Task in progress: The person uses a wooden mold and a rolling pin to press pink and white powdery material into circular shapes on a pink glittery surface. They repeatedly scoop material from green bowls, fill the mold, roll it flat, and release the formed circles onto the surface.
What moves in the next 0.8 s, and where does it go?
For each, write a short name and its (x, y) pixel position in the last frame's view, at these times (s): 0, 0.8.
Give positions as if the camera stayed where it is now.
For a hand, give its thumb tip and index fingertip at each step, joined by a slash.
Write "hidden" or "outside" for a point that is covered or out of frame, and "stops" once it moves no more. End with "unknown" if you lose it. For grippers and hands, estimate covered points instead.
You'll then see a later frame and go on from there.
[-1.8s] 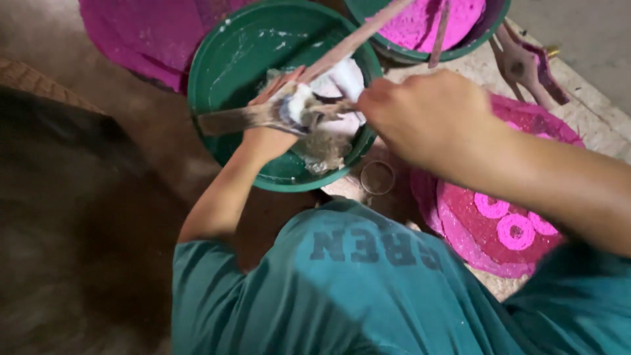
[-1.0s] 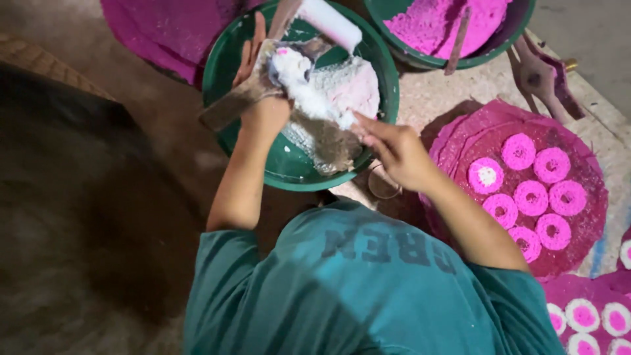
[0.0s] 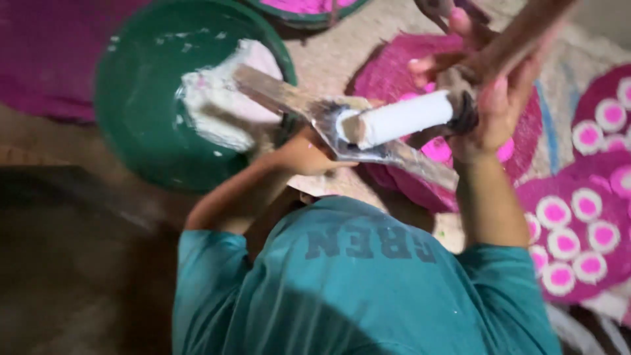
wooden lever press with brass nozzle: (370, 126) (539, 134)
wooden spatula for white dough: (283, 105) (340, 98)
left hand: (364, 159)/(370, 106) (507, 142)/(551, 80)
right hand: (500, 87)/(540, 7) (599, 177)/(529, 176)

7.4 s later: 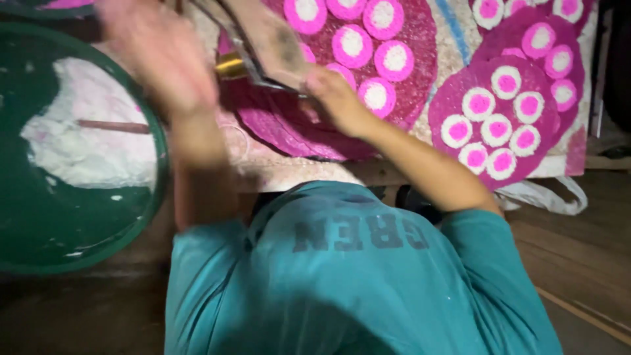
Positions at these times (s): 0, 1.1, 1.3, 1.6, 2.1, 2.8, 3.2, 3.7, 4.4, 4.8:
wooden lever press with brass nozzle: (268, 54) (205, 122) (205, 122) (205, 122) (205, 122) (205, 122) (205, 122) (205, 122) (217, 106) (276, 70)
thin plastic ring mold: (232, 143) (232, 143) hidden hidden hidden hidden hidden hidden hidden (250, 130)
dark pink mesh mat with eight pink cakes: (350, 54) (341, 68) (346, 55) (344, 57) (356, 65) (469, 20) outside stops
plain pink glittery mesh mat: hidden hidden hidden hidden hidden (365, 83) (355, 73) (342, 50) (351, 41) (351, 41)
right hand: (311, 83)/(307, 95) (420, 42)/(424, 27) (432, 35)/(439, 23) (428, 38)/(435, 27) (439, 36)/(451, 33) outside (483, 22)/(490, 4) (348, 108)/(332, 68) (236, 121)/(235, 122) (303, 94)/(298, 89)

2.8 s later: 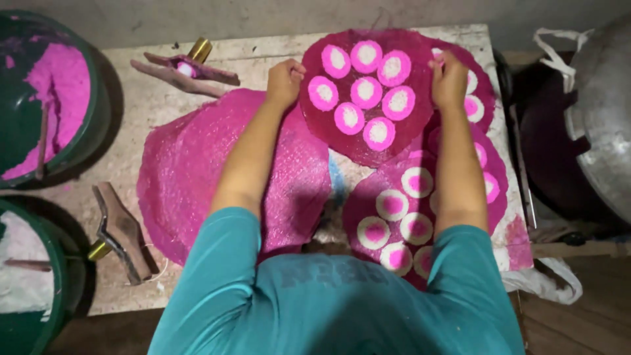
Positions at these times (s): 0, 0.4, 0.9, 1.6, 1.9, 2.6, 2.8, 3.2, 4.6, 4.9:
wooden lever press with brass nozzle: (118, 235) (118, 235) (118, 235) (116, 208) (97, 194) (129, 289) (144, 354) (116, 333) outside outside
wooden spatula for white dough: (28, 264) (28, 264) (28, 264) (28, 264) (28, 264) (28, 264) (28, 264) (28, 264) (59, 221) (66, 224)
thin plastic ring mold: hidden hidden hidden hidden (163, 220) (203, 179) stops
dark pink mesh mat with eight pink cakes: (368, 96) (353, 70) stops
plain pink glittery mesh mat: (258, 170) (244, 164) (237, 144) (237, 133) stops
left hand: (295, 71)/(300, 67) (206, 119)/(198, 108) (182, 214)/(159, 203) (140, 240)/(123, 235) (134, 233)/(127, 231) (186, 292)/(206, 284) (186, 319)/(198, 304) (130, 294)/(141, 285) outside outside
right hand: (434, 59)/(437, 58) (341, 108)/(344, 92) (226, 198)/(207, 167) (139, 217)/(149, 214) (144, 202)/(150, 196) (207, 281)/(212, 250) (206, 333)/(235, 296) (193, 321)/(221, 293) (12, 258)/outside (46, 213)/(37, 201)

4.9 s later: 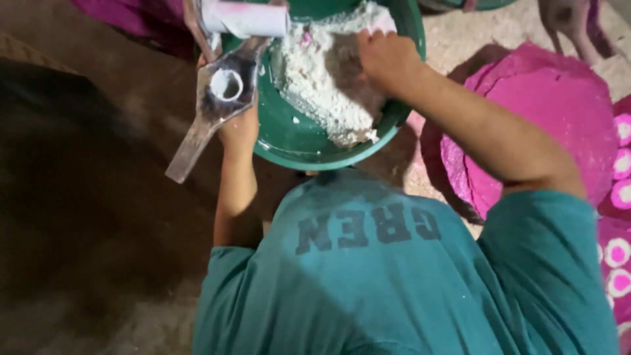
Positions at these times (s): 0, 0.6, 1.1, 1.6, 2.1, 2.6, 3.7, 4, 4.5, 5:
wooden lever press with brass nozzle: (227, 79) (221, 87) (228, 85) (227, 87) (227, 76) (294, 88) (302, 73) (280, 66) (299, 73) (261, 20)
wooden spatula for white dough: (394, 104) (401, 122) (344, 130) (344, 127) (355, 122) (320, 97) (324, 86) (370, 74) (330, 81) (327, 88)
left hand: (252, 83)/(216, 59) (251, 83)/(216, 63) (254, 82)/(221, 62) (253, 82)/(221, 61) (253, 74)/(223, 51) (321, 107)/(315, 67) (326, 103)/(319, 54) (296, 82)/(284, 33) (312, 80)/(301, 32) (288, 26)/outside
right hand: (360, 69)/(362, 51) (441, 146)/(430, 148) (372, 149)/(371, 136) (366, 137)/(370, 137) (371, 124)/(366, 122) (354, 111)/(350, 99) (356, 100)/(356, 93) (422, 107)/(417, 93) (362, 100)/(359, 90) (354, 106)/(342, 74)

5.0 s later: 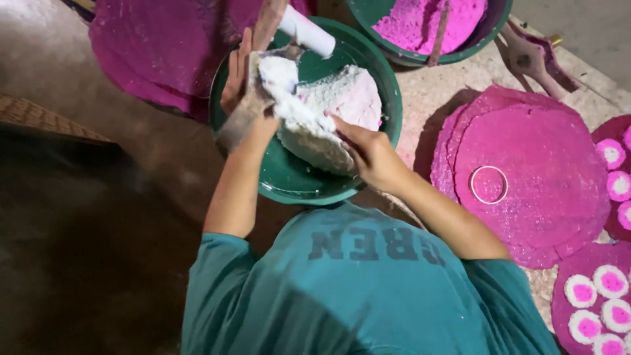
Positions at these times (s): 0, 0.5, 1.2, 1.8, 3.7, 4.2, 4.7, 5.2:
wooden lever press with brass nozzle: (268, 74) (260, 52) (460, 178) (562, 184) (519, 186) (526, 170) (541, 189) outside
wooden spatula for white dough: (325, 126) (326, 120) (345, 134) (361, 147) stops
left hand: (291, 77)/(263, 38) (279, 62)/(246, 24) (440, 195)/(443, 168) (518, 208)/(556, 164) unknown
right hand: (350, 140)/(338, 113) (350, 138)/(340, 116) (557, 194)/outside outside/(570, 223) (569, 207)/(543, 241) (560, 194)/(548, 207) (594, 215)/(574, 241) outside/(604, 250)

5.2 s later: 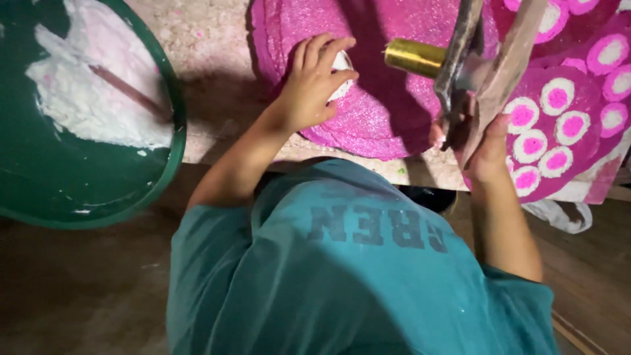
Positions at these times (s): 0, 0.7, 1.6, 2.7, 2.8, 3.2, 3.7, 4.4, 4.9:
wooden lever press with brass nozzle: (473, 74) (484, 94) (491, 92) (445, 72) (404, 68) (363, 26) (365, 26) (375, 32) (457, 62)
thin plastic ring mold: (335, 75) (335, 64) (339, 8) (333, 47) stops
left hand: (336, 103)/(355, 75) (342, 81)/(342, 79) (334, 48)/outside (340, 64)/(327, 10) (327, 24)/outside outside outside outside (326, 86)/(339, 8)
right hand: (515, 120)/(455, 107) (516, 144)/(458, 123) (513, 145)/(455, 120) (479, 119)/(424, 117) (454, 100)/(410, 118) (407, 43)/(409, 82) (398, 44)/(413, 63) (420, 50)/(426, 76) (479, 103)/(436, 106)

